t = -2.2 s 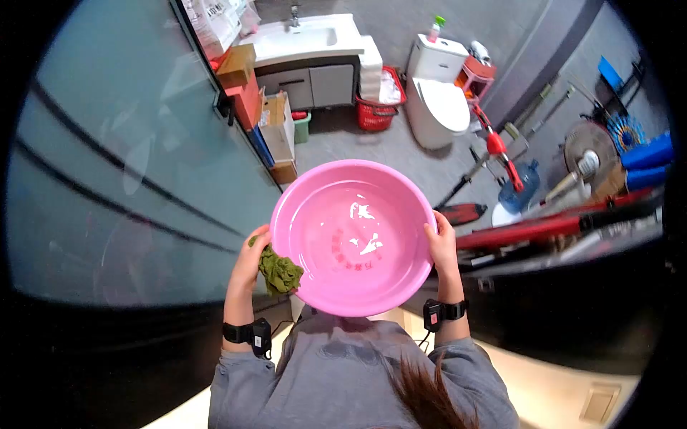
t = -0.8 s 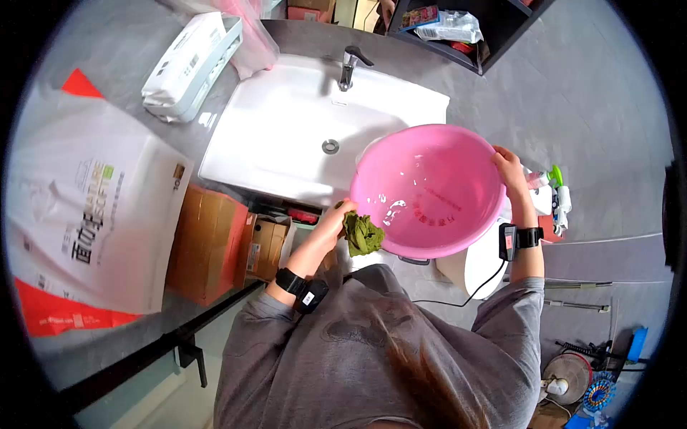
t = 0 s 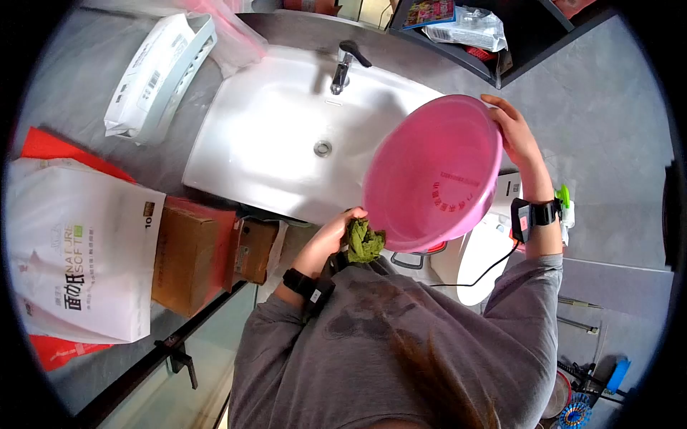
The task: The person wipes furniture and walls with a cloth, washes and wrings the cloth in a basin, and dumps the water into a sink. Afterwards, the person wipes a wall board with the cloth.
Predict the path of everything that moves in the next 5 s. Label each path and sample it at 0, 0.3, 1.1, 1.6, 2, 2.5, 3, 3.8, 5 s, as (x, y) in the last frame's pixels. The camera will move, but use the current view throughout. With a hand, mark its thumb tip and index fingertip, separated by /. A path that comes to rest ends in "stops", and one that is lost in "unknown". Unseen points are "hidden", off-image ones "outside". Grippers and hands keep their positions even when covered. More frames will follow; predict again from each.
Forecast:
pink plastic basin: (433, 174) (445, 168) (441, 155) (444, 150) (448, 160) (439, 135) stops
green cloth: (364, 241) (366, 240) (374, 232) (383, 231) (388, 211) (360, 226) (318, 242) (296, 226) outside
left hand: (363, 208)/(371, 209) (375, 212)/(381, 219) (382, 199)/(385, 205) (385, 197)/(389, 202) (396, 177)/(377, 151) (349, 195)/(331, 181) (299, 214)/(285, 202) (279, 199)/(269, 189) outside
right hand: (495, 109)/(484, 101) (470, 92)/(458, 82) (448, 119)/(455, 93) (455, 131)/(461, 99) (481, 200)/(492, 183) (480, 188)/(495, 172) (335, 165)/(333, 154) (324, 144)/(325, 144) outside

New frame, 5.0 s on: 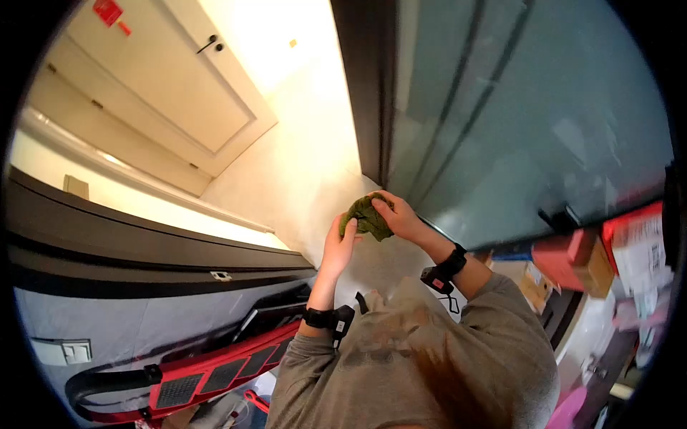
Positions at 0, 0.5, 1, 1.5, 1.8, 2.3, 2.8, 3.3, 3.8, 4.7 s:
green cloth: (368, 217) (286, 111) (269, 56) (292, 26) (335, 7) outside outside outside outside outside
left hand: (349, 216)/(349, 210) (263, 121)/(264, 115) (258, 65)/(261, 65) (284, 16)/(285, 20) (335, 11)/(340, 4) outside outside outside outside outside
right hand: (368, 206)/(361, 201) (302, 72)/(300, 77) (268, 42)/(266, 44) (316, 15)/(321, 23) (340, 4)/(340, 9) outside outside outside outside outside

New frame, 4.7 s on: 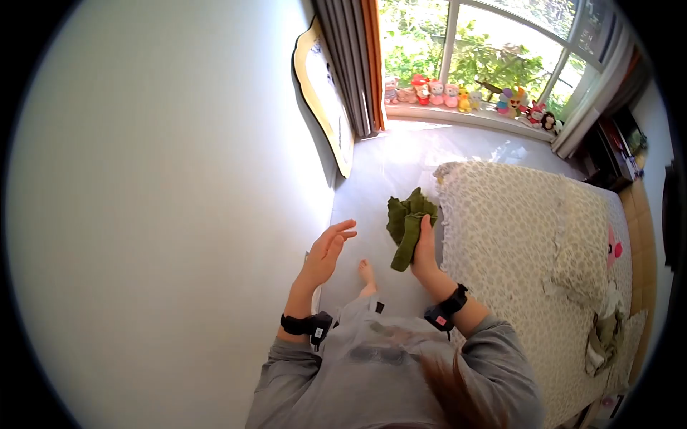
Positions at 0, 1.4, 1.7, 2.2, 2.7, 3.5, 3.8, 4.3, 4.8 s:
green cloth: (409, 224) (303, 41) (308, 39) (313, 28) (324, 25) (319, 27) (308, 43) (296, 63) (296, 98)
left hand: (346, 237)/(352, 221) (307, 41)/(306, 39) (315, 38)/(314, 37) (319, 33)/(317, 32) (324, 31)/(323, 30) (316, 44)/(313, 43) (317, 62)/(313, 60) (316, 88)/(315, 85) (308, 97)/(307, 95)
right hand: (427, 212)/(411, 207) (308, 40)/(301, 37) (314, 40)/(306, 37) (316, 28)/(309, 24) (322, 23)/(316, 21) (315, 22)/(310, 18) (303, 39)/(297, 35) (291, 60)/(283, 55) (300, 102)/(287, 98)

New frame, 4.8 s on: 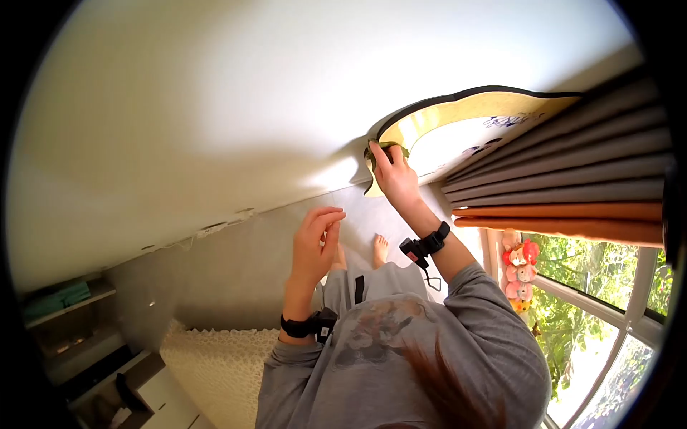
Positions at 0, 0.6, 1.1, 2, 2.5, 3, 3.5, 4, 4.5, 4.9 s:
green cloth: (382, 156) (419, 173) (468, 104) (444, 114) (461, 153) (452, 135) (402, 138) (384, 183) (406, 168) (389, 190)
left hand: (335, 220)/(342, 214) (337, 207)/(346, 203) (399, 157)/(405, 151) (440, 134)/(442, 124) (432, 167)/(440, 168) (430, 156)/(448, 136) (398, 171)/(414, 147) (382, 196)/(391, 179) (393, 190)/(399, 175) (390, 198)/(398, 189)
right hand: (380, 163)/(373, 142) (427, 182)/(448, 176) (443, 107)/(471, 99) (421, 114)/(442, 106) (468, 151)/(476, 154) (436, 129)/(459, 132) (382, 139)/(406, 134) (380, 180)/(391, 182) (391, 168)/(409, 166) (394, 189)/(398, 190)

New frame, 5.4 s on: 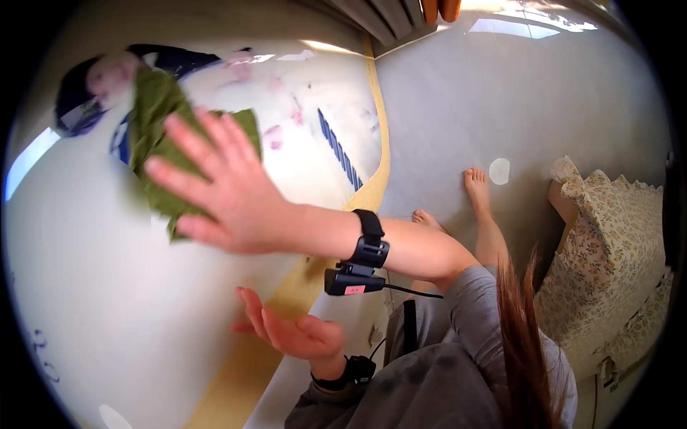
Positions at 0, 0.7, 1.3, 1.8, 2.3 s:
green cloth: (180, 145) (279, 67) (224, 126) (204, 41) (352, 58)
left hand: (302, 314)/(258, 294) (305, 252)/(283, 221) (295, 232)/(257, 197) (250, 187)/(208, 157) (361, 138)/(333, 117)
right hand: (182, 223)/(154, 161) (273, 76)/(277, 41) (226, 195)/(197, 140) (192, 73)/(182, 27) (340, 51)/(342, 38)

